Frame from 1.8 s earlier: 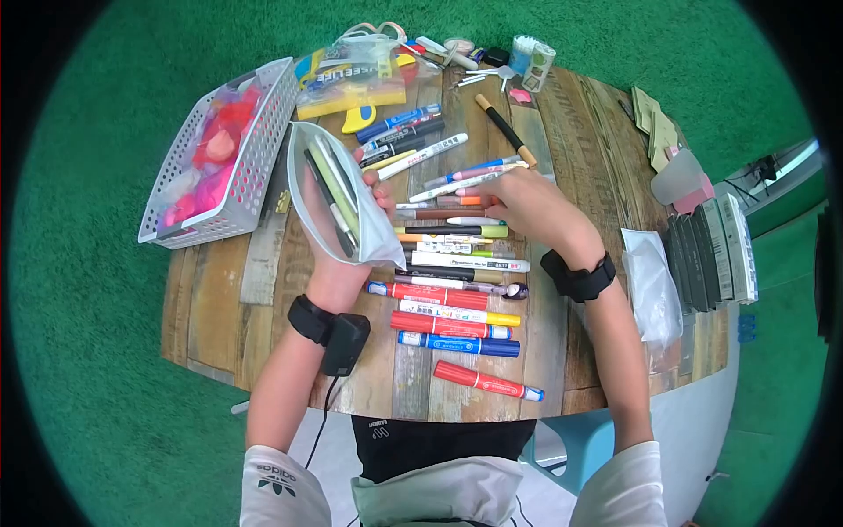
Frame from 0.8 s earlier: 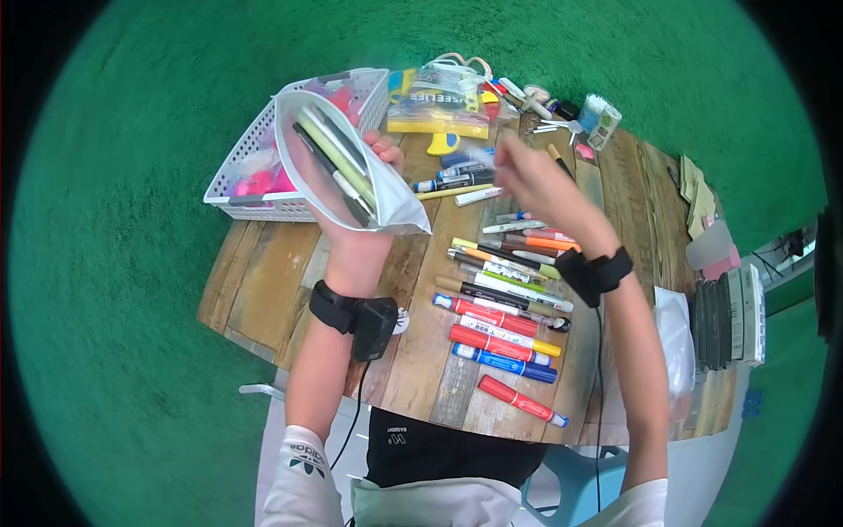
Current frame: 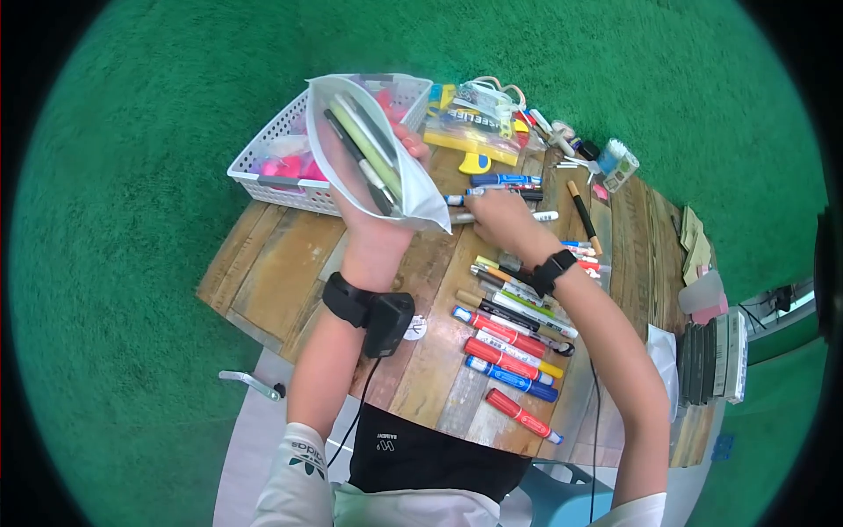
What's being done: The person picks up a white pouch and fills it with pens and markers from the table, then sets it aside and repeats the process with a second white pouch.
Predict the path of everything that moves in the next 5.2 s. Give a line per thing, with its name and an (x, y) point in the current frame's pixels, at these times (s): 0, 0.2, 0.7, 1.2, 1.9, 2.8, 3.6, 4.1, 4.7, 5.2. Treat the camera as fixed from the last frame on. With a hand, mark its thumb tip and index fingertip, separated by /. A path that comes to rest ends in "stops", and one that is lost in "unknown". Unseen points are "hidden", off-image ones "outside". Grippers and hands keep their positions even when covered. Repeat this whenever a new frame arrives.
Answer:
white pouch with flower print: (369, 155) (381, 159) (444, 191) (454, 213) (454, 209) (473, 223) (506, 247) (503, 248) (503, 244) (508, 250)
slim white and silver pen: (465, 217) (508, 212) (634, 203) (644, 216) hidden (637, 178) (571, 223) (580, 221) (637, 216) (592, 209)
pale yellow pen: (478, 158) (477, 143) (615, 184) (608, 194) hidden (610, 168) (498, 209) (509, 203) (576, 201) (514, 239)
red patterned pen: hidden hidden hidden hidden hidden (597, 183) (524, 262) (505, 268) stops
left hand: (326, 129)/(388, 110) (340, 129)/(401, 115) (417, 159)/(458, 162) (442, 179)/(478, 188) (422, 177)/(462, 184) (449, 181)/(490, 194) (474, 201)/(512, 212) (475, 198)/(510, 205) (478, 203)/(511, 205) (481, 204)/(512, 204)
right hand: (479, 215)/(478, 206) (515, 183)/(515, 168) (614, 206)/(605, 202) (622, 217)/(622, 209) (520, 180)/(513, 175) (599, 181)/(594, 196) (527, 240)/(531, 245) (530, 238)/(531, 235) (609, 176)/(583, 175) (535, 205)/(524, 205)

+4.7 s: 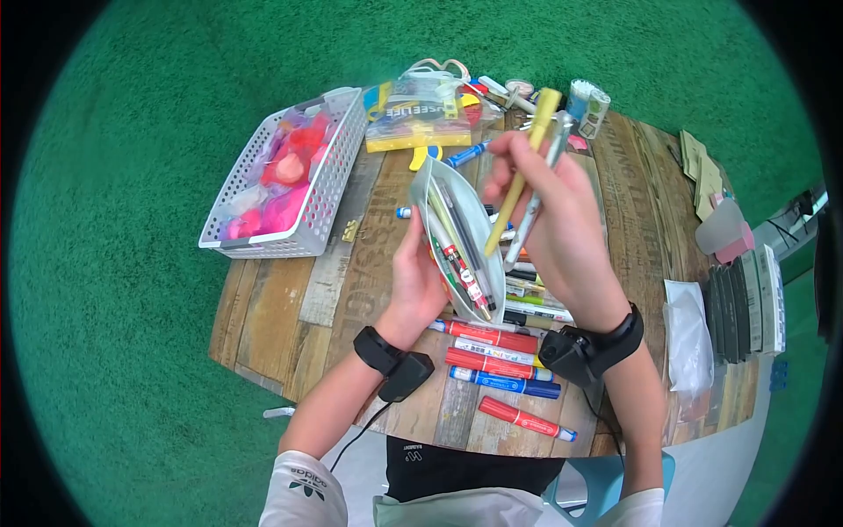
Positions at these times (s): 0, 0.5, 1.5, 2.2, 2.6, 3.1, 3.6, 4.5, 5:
white pouch with flower print: (457, 242) (461, 249) (460, 245) (446, 237) (436, 230) (428, 229) (437, 232) (421, 228) (411, 218)
slim white and silver pen: (537, 192) (490, 194) (458, 242) (438, 232) hidden hidden hidden (414, 223) (402, 213)
pale yellow pen: (522, 171) (469, 233) (459, 223) (441, 208) (431, 208) (427, 204) (436, 214) (426, 217) (414, 208)
red patterned pen: (460, 267) (463, 271) (460, 269) (445, 264) (436, 232) (423, 221) (427, 238) (411, 237) (399, 226)
left hand: (414, 208)/(458, 195) (414, 210)/(454, 196) (411, 211)/(453, 202) (404, 213)/(444, 201) (388, 209)/(425, 194) (381, 210)/(420, 195) (392, 213)/(430, 194) (378, 211)/(418, 199) (366, 204)/(402, 186)
right hand: (526, 135)/(497, 145) (450, 201)/(451, 200) (482, 209)/(488, 200) (464, 249)/(472, 242) (484, 276)/(490, 255) (476, 260)/(462, 236) (477, 278)/(462, 253) (521, 410)/(521, 390) (527, 438)/(538, 422)

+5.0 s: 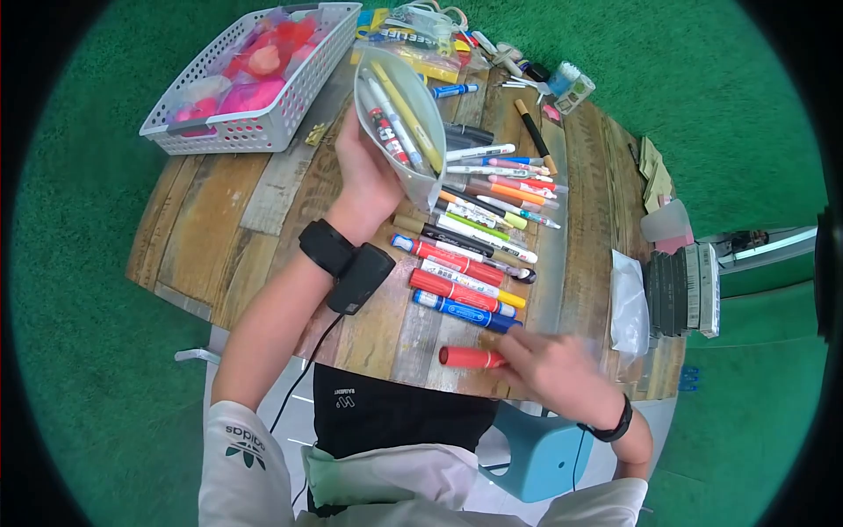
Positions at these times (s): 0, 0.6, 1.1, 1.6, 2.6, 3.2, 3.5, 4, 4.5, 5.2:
thick red marker: (490, 358) (558, 255) hidden hidden (559, 257) stops
thick blue marker: (466, 312) (466, 312) (466, 312) (466, 312) (466, 312) (452, 340) (462, 342) (550, 336) stops
lime green pen: (477, 225) (477, 225) (477, 227) (533, 225) (486, 319) (450, 365) (466, 352) (549, 331) (537, 231) (472, 196)
left hand: (357, 101)/(400, 93) (360, 100)/(399, 90) (363, 103)/(405, 96) (365, 102)/(407, 96) (364, 101)/(403, 96) (362, 102)/(397, 97) (362, 102)/(396, 97) (365, 103)/(400, 100) (361, 106)/(397, 98) (347, 96)/(380, 88)
right hand: (500, 372)/(512, 355) (563, 267)/(573, 259) (510, 237)/(510, 228) (553, 265)/(550, 240) (505, 325)/(509, 302) (492, 361)/(480, 341) (489, 357)/(491, 340) (547, 343)/(562, 348) (536, 244)/(542, 234) (479, 217)/(477, 191)

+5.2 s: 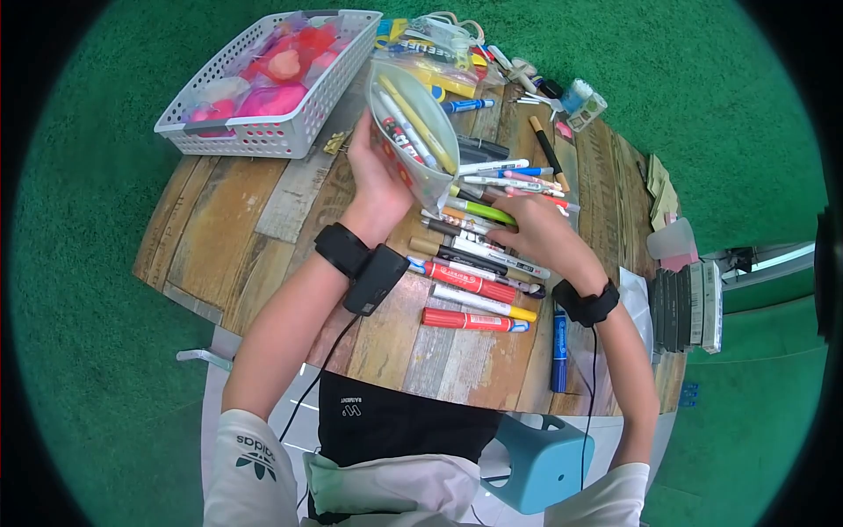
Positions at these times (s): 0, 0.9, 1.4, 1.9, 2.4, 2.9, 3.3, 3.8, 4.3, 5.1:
white pouch with flower print: (412, 133) (416, 136) (417, 136) (417, 132) (434, 143) (444, 158) (450, 163) (449, 159) (455, 160) (461, 165)
pale yellow pen: (418, 124) (422, 125) (422, 127) (422, 124) (440, 137) hidden hidden hidden hidden hidden
red patterned pen: (400, 140) (405, 140) (404, 140) (403, 135) (424, 155) hidden hidden hidden hidden hidden
lime green pen: (487, 212) (486, 218) (471, 219) (526, 212) (587, 152) (471, 133) (462, 159) (448, 149) (455, 148) (463, 153)
gray and white patterned pen: (464, 225) (469, 233) (471, 236) (510, 220) (586, 142) (453, 142) (445, 168) (435, 164) (448, 172) (452, 170)
orange and white patterned pen: hidden hidden hidden hidden (559, 130) (473, 121) (459, 133) (454, 131) (466, 135) (473, 148)
left hand: (369, 107)/(401, 101) (373, 109)/(406, 103) (370, 110)/(409, 99) (369, 110)/(410, 101) (387, 112)/(423, 108) (402, 122)/(439, 122) (404, 130)/(444, 125) (399, 130)/(445, 126) (410, 128)/(453, 125) (414, 131)/(458, 128)
right hand: (494, 233)/(493, 207) (492, 247)/(499, 227) (492, 247)/(489, 221) (541, 236)/(541, 211) (562, 178)/(558, 165) (481, 148)/(493, 125) (480, 141)/(474, 133) (487, 210)/(477, 173) (491, 228)/(484, 183) (493, 242)/(483, 180)

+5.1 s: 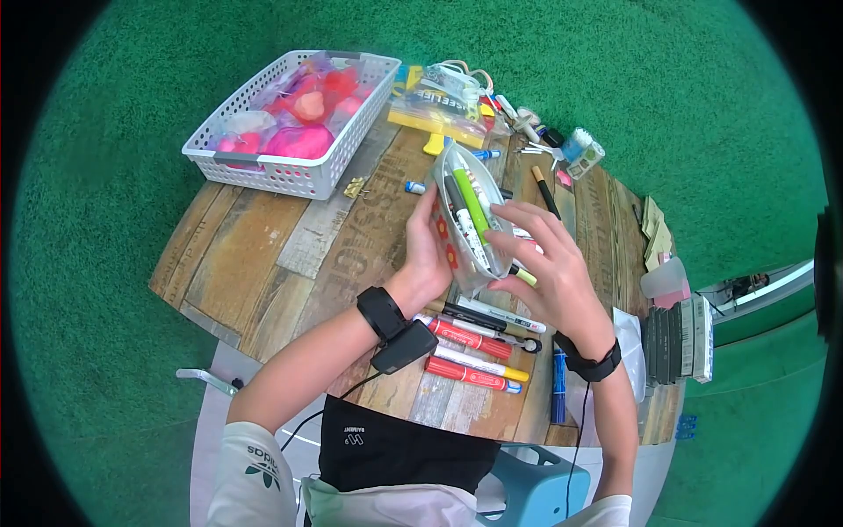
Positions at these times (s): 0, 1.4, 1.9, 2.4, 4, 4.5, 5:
white pouch with flower print: (470, 216) (483, 241) (477, 220) (471, 214) (447, 208) (426, 210) hidden
lime green pen: (472, 204) (480, 236) (478, 217) (482, 219) (509, 298) stops
gray and white patterned pen: (465, 224) (468, 251) (470, 232) (476, 232) (435, 210) (414, 209) hidden
orange and white patterned pen: (482, 202) (496, 217) (492, 213) (494, 214) (453, 198) hidden hidden
left hand: (430, 183)/(469, 181) (457, 197)/(495, 200) (440, 186)/(474, 186) (431, 183)/(456, 182) (410, 183)/(445, 177) (406, 185)/(442, 186) unknown
right hand: (497, 287)/(492, 234) (496, 311)/(506, 246) (523, 274)/(527, 267) (511, 282)/(515, 277) (555, 303)/(558, 297) (568, 499)/(565, 525) unknown

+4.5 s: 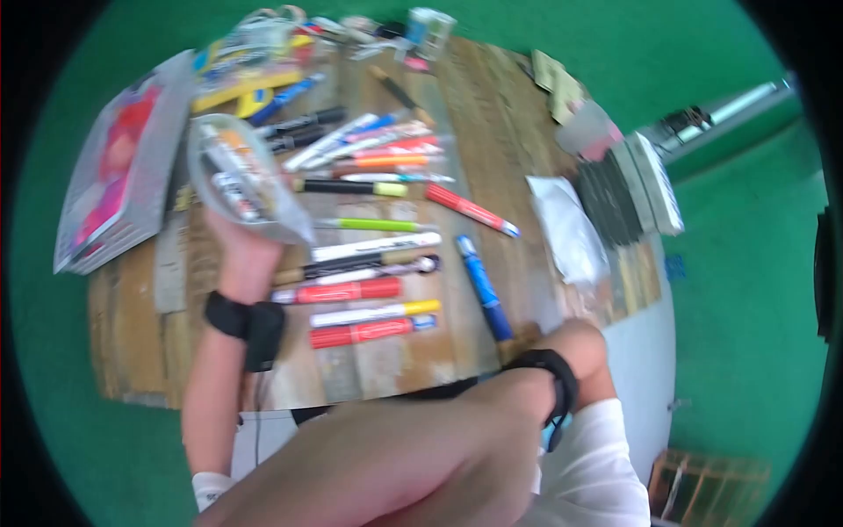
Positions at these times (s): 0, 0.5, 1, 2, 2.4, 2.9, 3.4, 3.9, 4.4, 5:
white pouch with flower print: (244, 180) hidden hidden (248, 179) (246, 181) (247, 174) (251, 176) (263, 176) (290, 177) (302, 180)
gray and white patterned pen: (230, 188) hidden hidden (233, 185) (222, 183) (230, 180) (235, 185) (251, 186) (282, 195) (295, 197)
white pen with teal band: (398, 178) (398, 178) (398, 178) (398, 178) (398, 178) (393, 178) (388, 177) (410, 91) (308, 146) (299, 159)

